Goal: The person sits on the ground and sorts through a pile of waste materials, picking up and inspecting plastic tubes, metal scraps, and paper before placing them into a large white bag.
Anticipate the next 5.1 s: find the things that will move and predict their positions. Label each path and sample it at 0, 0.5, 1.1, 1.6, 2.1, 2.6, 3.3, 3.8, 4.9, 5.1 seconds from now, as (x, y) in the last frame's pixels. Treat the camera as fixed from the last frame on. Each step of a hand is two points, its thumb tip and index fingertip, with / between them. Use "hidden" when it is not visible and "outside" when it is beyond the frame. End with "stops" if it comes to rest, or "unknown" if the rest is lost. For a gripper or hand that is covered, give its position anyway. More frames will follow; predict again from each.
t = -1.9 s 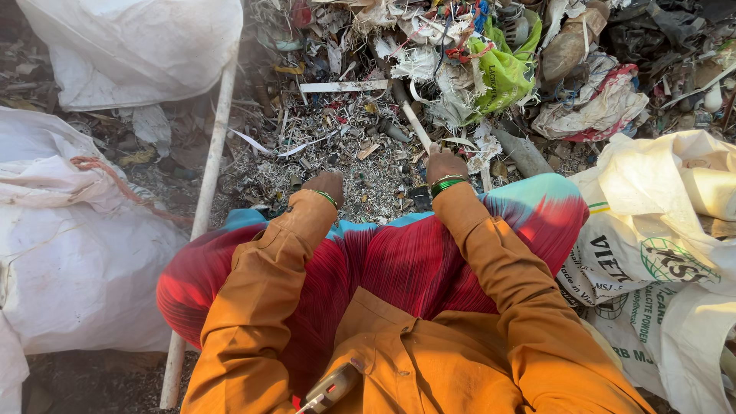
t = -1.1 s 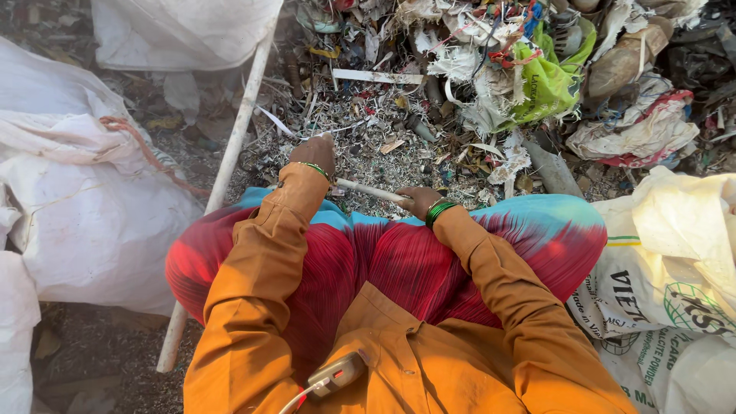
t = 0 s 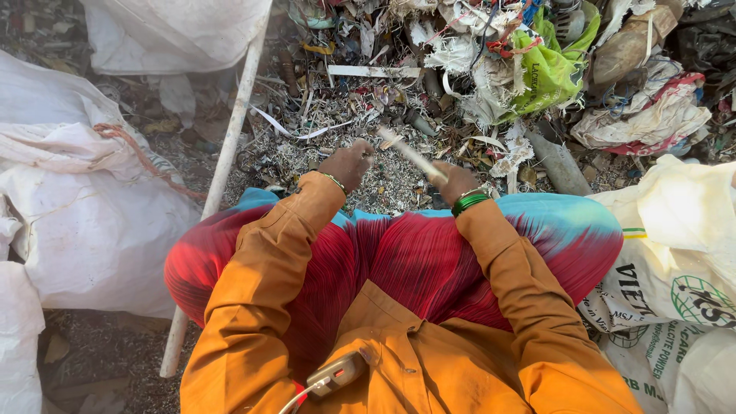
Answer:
thin off-white plastic pipe: (413, 155) (410, 176) (393, 138) (421, 132) stops
short brown tube: hidden hidden hidden hidden (296, 156) (287, 154) (266, 149) stops
left hand: (369, 163)/(365, 157) (352, 139)/(349, 138) (319, 162)/(317, 160) (302, 162)/(301, 161) (267, 158)/(264, 160) (324, 169)/(330, 164) (327, 163)/(327, 159) (309, 162)/(315, 154) (332, 166)/(333, 166) (344, 189)/(346, 189)
right hand: (430, 176)/(431, 163) (432, 188)/(432, 176) (432, 165)/(429, 150) (390, 185)/(386, 167) (344, 157)/(338, 153) (360, 172)/(345, 163) (357, 167)/(356, 161) (342, 165)/(345, 166) (379, 206)/(370, 202) (386, 196)/(381, 193)

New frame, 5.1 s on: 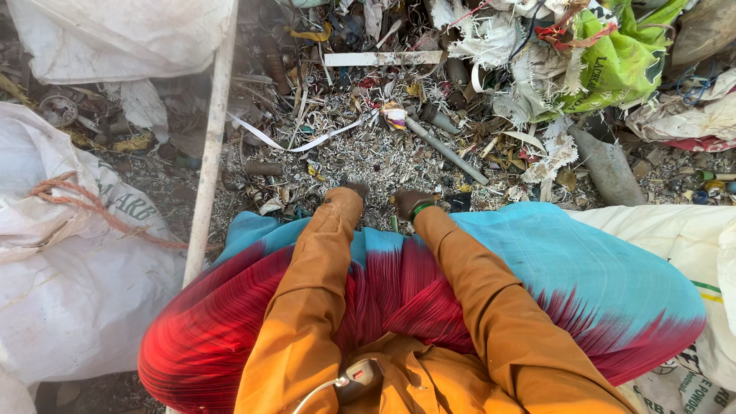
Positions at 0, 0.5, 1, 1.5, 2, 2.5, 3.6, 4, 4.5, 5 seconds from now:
small white, purple and orange wrapper: (393, 116) (393, 116) (393, 116) (393, 116) (393, 116) (393, 116) (393, 116) (393, 116) (393, 116) (428, 117)
left hand: (357, 199)/(359, 198) (378, 181)/(380, 176) (390, 178)/(381, 176) (383, 174)/(379, 171) (388, 168)/(394, 160) (382, 181)/(384, 179) (384, 167)/(394, 156) (384, 197)/(391, 187) (359, 173)/(363, 150) (335, 159)/(335, 138)
right hand: (404, 210)/(398, 205) (416, 199)/(415, 196) (418, 188)/(415, 187) (377, 211)/(379, 200) (438, 172)/(450, 159) (409, 192)/(410, 177) (469, 163)/(464, 166) (459, 190)/(463, 188) (405, 170)/(420, 146) (390, 145)/(397, 113)

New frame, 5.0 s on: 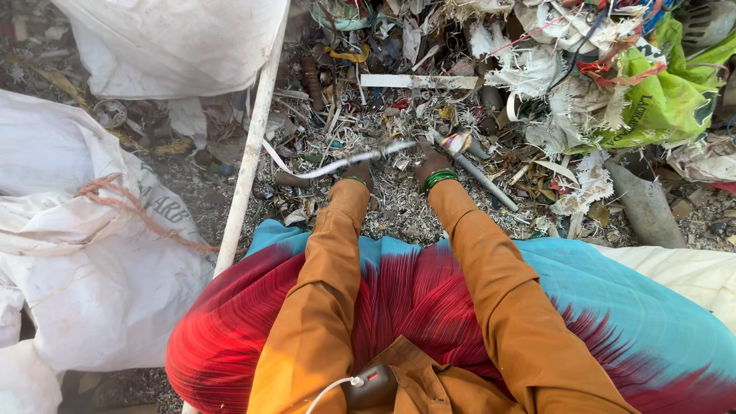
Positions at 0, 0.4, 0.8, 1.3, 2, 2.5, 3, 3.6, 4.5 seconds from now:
long curved white strip: (324, 170) (344, 161) stops
bunch of small tube pieces: hidden hidden hidden hidden (467, 194) (484, 209) (478, 222) (491, 280) outside
left hand: (361, 181)/(362, 160) (369, 201)/(371, 182) (375, 206)/(378, 188) (375, 207)/(378, 194) (399, 199)/(402, 189) (481, 218)/(491, 196) (461, 233)/(461, 212) (469, 222)/(457, 238) (558, 333)/(576, 314)
right hand: (415, 170)/(424, 137) (433, 209)/(414, 184) (493, 213)/(481, 192) (446, 223)/(438, 204) (468, 207)/(472, 192) (476, 223)/(487, 191) (472, 239)/(485, 206) (498, 274)/(491, 262) outside

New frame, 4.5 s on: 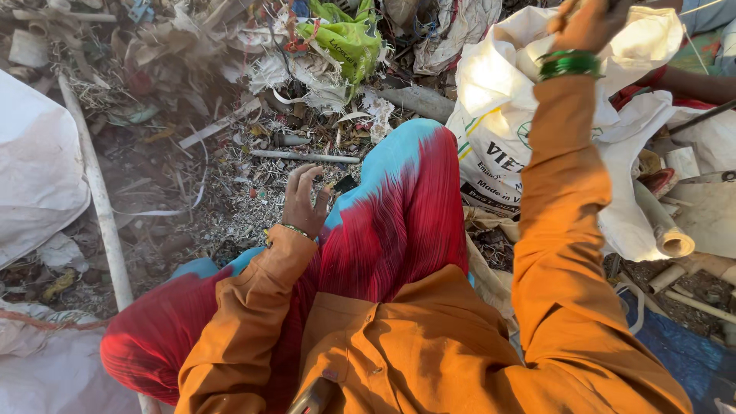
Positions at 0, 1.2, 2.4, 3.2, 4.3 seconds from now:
short thick grey-white tube: (292, 139) (292, 139) (286, 145) (293, 170) (275, 188)
left hand: (327, 185)/(319, 166) (225, 235)/(205, 232) (240, 217)/(224, 209) (284, 192)/(271, 168) (261, 180)/(255, 172)
right hand: outside (317, 187)/(315, 172) (297, 141)/(297, 142) (285, 155)/(268, 165) (282, 177)/(274, 197)

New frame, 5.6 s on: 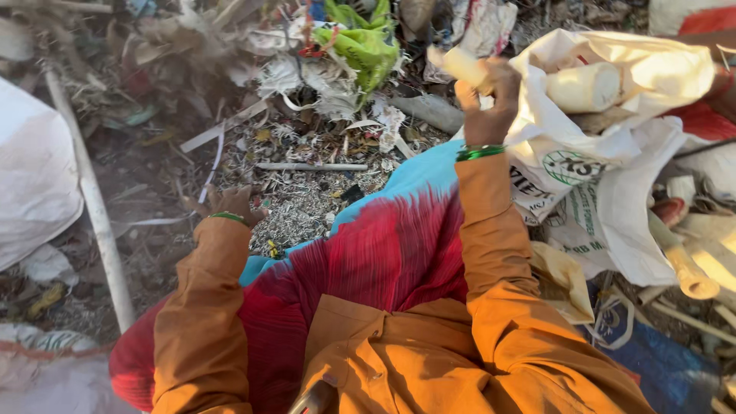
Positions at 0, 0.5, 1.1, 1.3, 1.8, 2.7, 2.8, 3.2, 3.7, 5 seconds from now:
thin off-white plastic pipe: (312, 167) (312, 167) (312, 167) (312, 167) (203, 152) (179, 269) (186, 259) (208, 220) (222, 171) (245, 260)
short thick grey-white tube: (463, 68) (613, 79) hidden hidden hidden hidden hidden hidden hidden hidden
left hand: (268, 212)/(256, 196) (256, 235)/(242, 214) (216, 234)/(191, 221) (189, 235)/(161, 223) (146, 230)/(98, 219) (119, 228)/(78, 228) (119, 232)/(81, 233) (149, 247)/(126, 252) (211, 293)/(213, 290) (212, 263)/(208, 253)
right hand: (462, 86)/(482, 76) (613, 96)/(618, 90) (316, 168)/(309, 153) (289, 186)/(289, 177) (203, 160)/(208, 146) (185, 276)/(178, 273) (190, 270)/(184, 265) (220, 215)/(218, 214) (228, 171)/(227, 168) (253, 252)/(252, 253)

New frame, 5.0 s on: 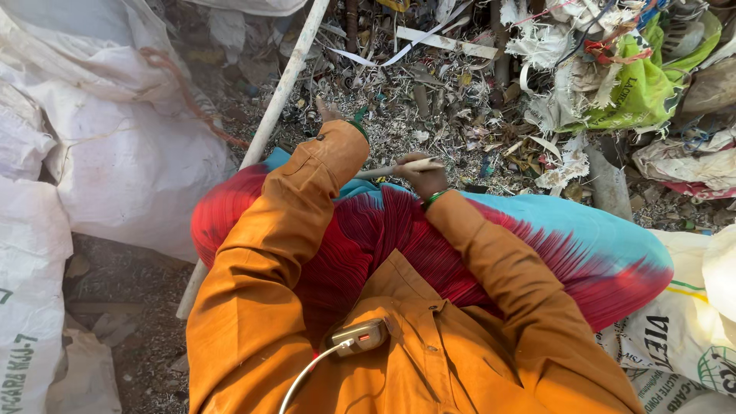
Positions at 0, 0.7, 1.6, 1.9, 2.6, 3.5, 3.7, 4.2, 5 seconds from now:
thin off-white plastic pipe: (393, 170) (467, 150) (459, 162) (499, 158) (512, 137) (475, 123) (502, 138) (482, 172) (482, 172)
short olive-grey tube: (421, 100) (421, 100) (421, 100) (421, 100) (421, 100) (408, 106) (407, 114) (407, 114) hidden
left hand: (360, 142)/(362, 131) (380, 150)/(383, 140) (402, 168)/(404, 162) (370, 199)/(370, 197) (391, 157)/(389, 156) (371, 108)/(358, 91) (367, 111)/(355, 97) (377, 142)/(374, 129) (399, 134)/(399, 131)
right hand: (401, 169)/(399, 168) (478, 143)/(478, 143) (465, 159)/(467, 157) (502, 156)/(501, 155) (520, 138)/(527, 137) (481, 124)/(488, 122) (502, 129)/(509, 126) (444, 142)/(455, 134) (434, 156)/(438, 144)

